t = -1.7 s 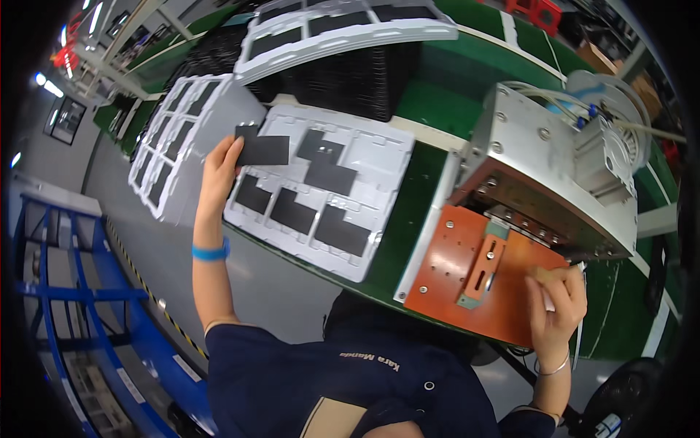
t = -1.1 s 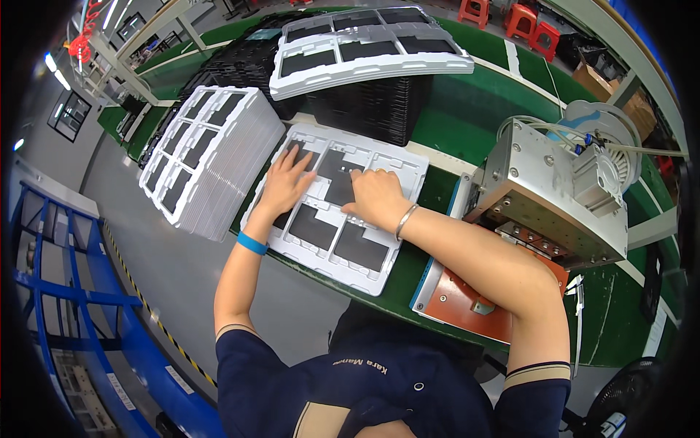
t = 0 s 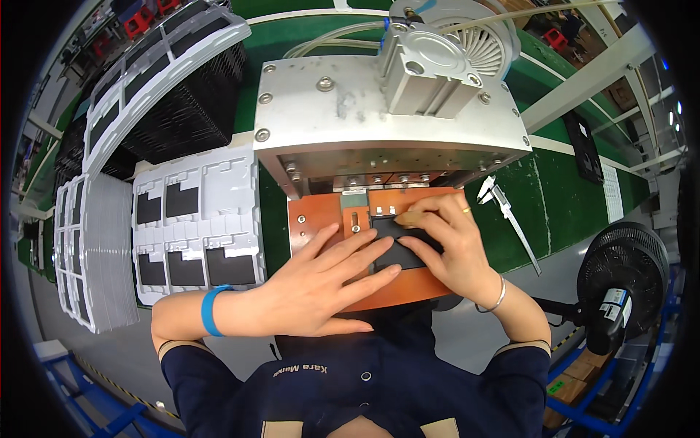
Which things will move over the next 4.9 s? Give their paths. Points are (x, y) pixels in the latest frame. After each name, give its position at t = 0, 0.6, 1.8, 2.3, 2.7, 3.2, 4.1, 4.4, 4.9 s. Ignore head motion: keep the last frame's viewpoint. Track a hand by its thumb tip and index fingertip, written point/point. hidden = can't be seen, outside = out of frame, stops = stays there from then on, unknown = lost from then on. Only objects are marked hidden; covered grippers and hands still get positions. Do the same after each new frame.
black L-shaped battery cell: (398, 245) (394, 250) (396, 244) (394, 225) (395, 235) (394, 230) (413, 243) (272, 244) (223, 190)
left hand: (368, 329)/(389, 273) (371, 328)/(390, 278) (370, 325)/(386, 270) (373, 309)/(387, 250) (374, 311)/(386, 257) (373, 307)/(387, 256) (364, 280)/(367, 242) (254, 252)/(248, 248) (193, 207)/(178, 194)
right hand: (410, 238)/(405, 220) (403, 238)/(385, 220) (412, 274)/(413, 240) (411, 256)/(411, 228) (412, 260)/(412, 233) (411, 257)/(411, 232) (432, 254)/(444, 229) (400, 285)/(418, 245) (329, 305)/(320, 286)

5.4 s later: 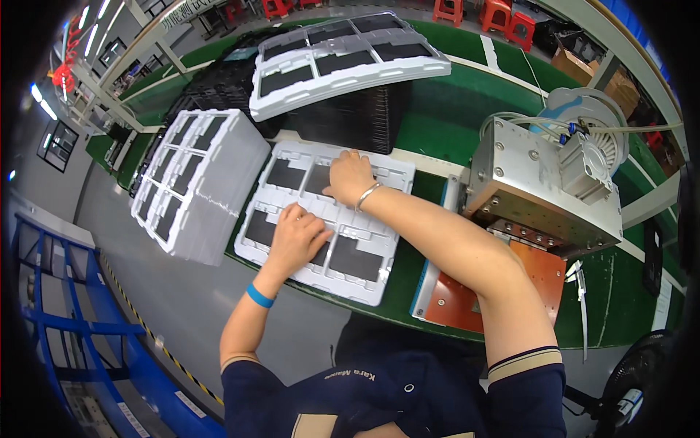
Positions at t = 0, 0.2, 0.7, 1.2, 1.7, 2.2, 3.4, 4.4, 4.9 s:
black L-shaped battery cell: (324, 181) (320, 179) (424, 228) (515, 289) (506, 289) (510, 290) (516, 267) (510, 276) (520, 271)
black L-shaped battery cell: (314, 247) (312, 246) (369, 221) (378, 221) stops
left hand: (328, 233)/(318, 231) (329, 233)/(316, 234) (383, 206)/(367, 207) (470, 320)/(474, 298) (466, 356)/(496, 313) (466, 355)/(494, 314) (475, 338)/(501, 285) (477, 338)/(497, 293) (477, 324)/(507, 288)
right hand: (325, 192)/(335, 174) (323, 189)/(333, 168) (441, 250)/(445, 225) (518, 292)/(525, 277) (512, 288)/(513, 262) (520, 284)/(521, 267) (517, 298)/(526, 274) (515, 301)/(523, 282) (521, 298)/(530, 277)

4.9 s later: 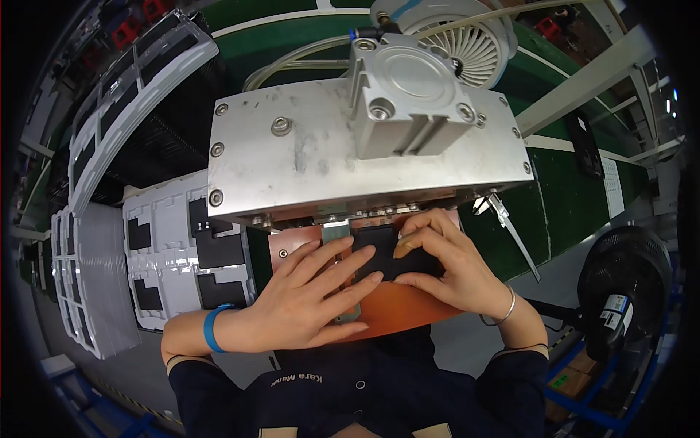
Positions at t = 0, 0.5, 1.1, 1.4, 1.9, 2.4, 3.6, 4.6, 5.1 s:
black L-shaped battery cell: (385, 252) (356, 337) (325, 286) (331, 281) stops
silver digital caliper: (506, 224) (506, 224) (497, 208) (529, 211) (442, 260) (435, 263) hidden (432, 280) (432, 279)
left hand: (359, 326)/(375, 278) (352, 323)/(358, 321) (344, 304)/(354, 283) (350, 297)/(357, 282) stops
right hand: (405, 277)/(404, 253) (384, 366)/(392, 362) (506, 230)/(512, 219) (529, 246)/(542, 223) (473, 281)/(481, 265) (465, 280)/(472, 263) unknown

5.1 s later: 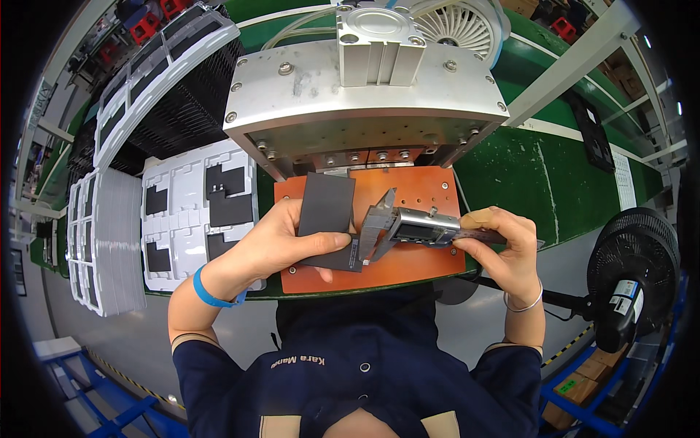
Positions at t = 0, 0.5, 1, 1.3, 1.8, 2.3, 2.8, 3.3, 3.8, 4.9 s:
black L-shaped battery cell: (327, 220) (174, 195) (190, 192) stops
black L-shaped battery cell: (230, 209) (230, 209) (230, 209) (230, 213) (320, 276) (382, 227) (379, 231) (384, 231) (380, 203) (389, 234)
silver digital caliper: (425, 228) (520, 196) (519, 183) (516, 179) (507, 184) stops
left hand: (345, 239)/(351, 233) (168, 204)/(172, 184) (198, 214)/(193, 192) (231, 227)/(224, 192) (308, 299)/(325, 264) (366, 295)/(379, 250) (366, 300)/(376, 253) (364, 304)/(378, 255) (363, 291)/(369, 220) (363, 293)/(372, 237)
right hand: (456, 241)/(461, 222) (535, 220)/(537, 207) (529, 203)/(532, 192) (529, 199)/(531, 188) (546, 189)/(552, 172) (395, 223)/(386, 209) (388, 211)/(377, 189) (399, 207)/(397, 179) (397, 233)/(396, 201) (396, 242)/(396, 211)

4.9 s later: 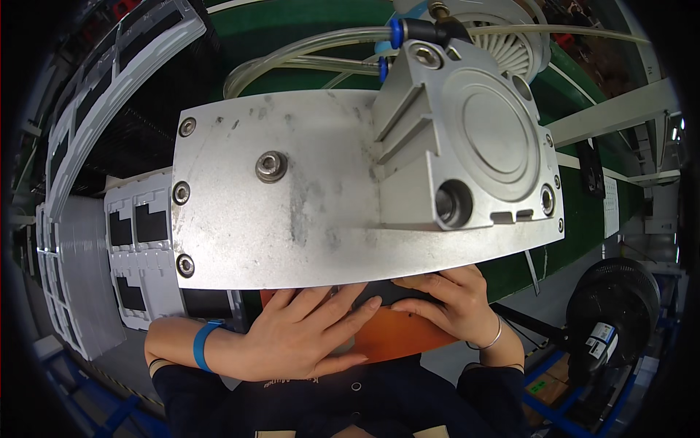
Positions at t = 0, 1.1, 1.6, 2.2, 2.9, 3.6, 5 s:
black L-shaped battery cell: (130, 295) (130, 295) (131, 295) (133, 287) (164, 260) stops
black L-shaped battery cell: (385, 292) (224, 306) (162, 297) stops
black L-shaped battery cell: (207, 303) hidden (195, 300) (219, 363) (382, 316) (378, 313) (378, 283)
left hand: (359, 360)/(371, 306) (195, 318)/(186, 285) (144, 284)/(136, 282) (131, 256)/(127, 268) (342, 380)/(345, 334) unknown
right hand: (396, 310)/(399, 281) (317, 371)/(316, 349) (230, 304)/(228, 284) (262, 342)/(246, 312) (395, 286)/(389, 272) (386, 293)/(367, 273) (394, 309)/(397, 280)

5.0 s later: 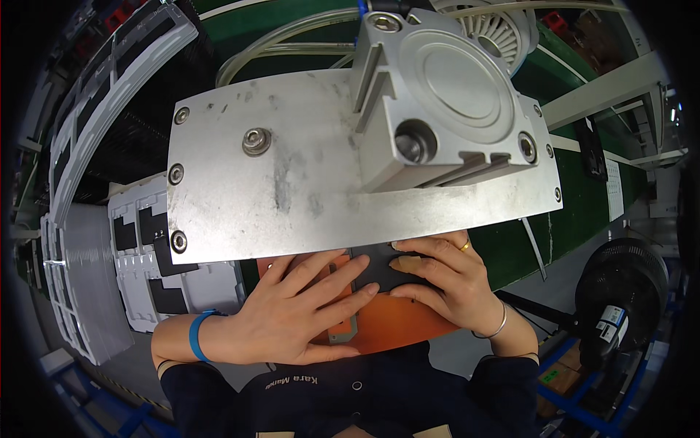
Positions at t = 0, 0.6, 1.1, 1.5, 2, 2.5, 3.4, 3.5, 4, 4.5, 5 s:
black L-shaped battery cell: (167, 258) (167, 258) (167, 258) (167, 258) (167, 258) (169, 258) (394, 314) (410, 293) (379, 299) (378, 297) (382, 279)
black L-shaped battery cell: (378, 268) (380, 274) (379, 272) (380, 257) (352, 326) (143, 291) (135, 304) stops
left hand: (356, 356)/(367, 295) (355, 357)/(368, 295) (357, 355)/(368, 294) (356, 347)/(371, 289) (316, 349)/(312, 308) (125, 287)/(117, 280) (138, 311)/(127, 287) (180, 328)/(167, 293) (361, 371)/(381, 317) (362, 370)/(381, 314) (359, 371)/(376, 308)
right hand: (397, 296)/(398, 266) (396, 298)/(398, 271) (397, 296)/(398, 269) (399, 288)/(399, 262) (364, 338)/(371, 315) (195, 266)/(182, 238) (428, 305)/(425, 286) (440, 284)/(436, 271) (389, 278)/(375, 261) (389, 276)/(369, 257) (402, 303)/(406, 272)

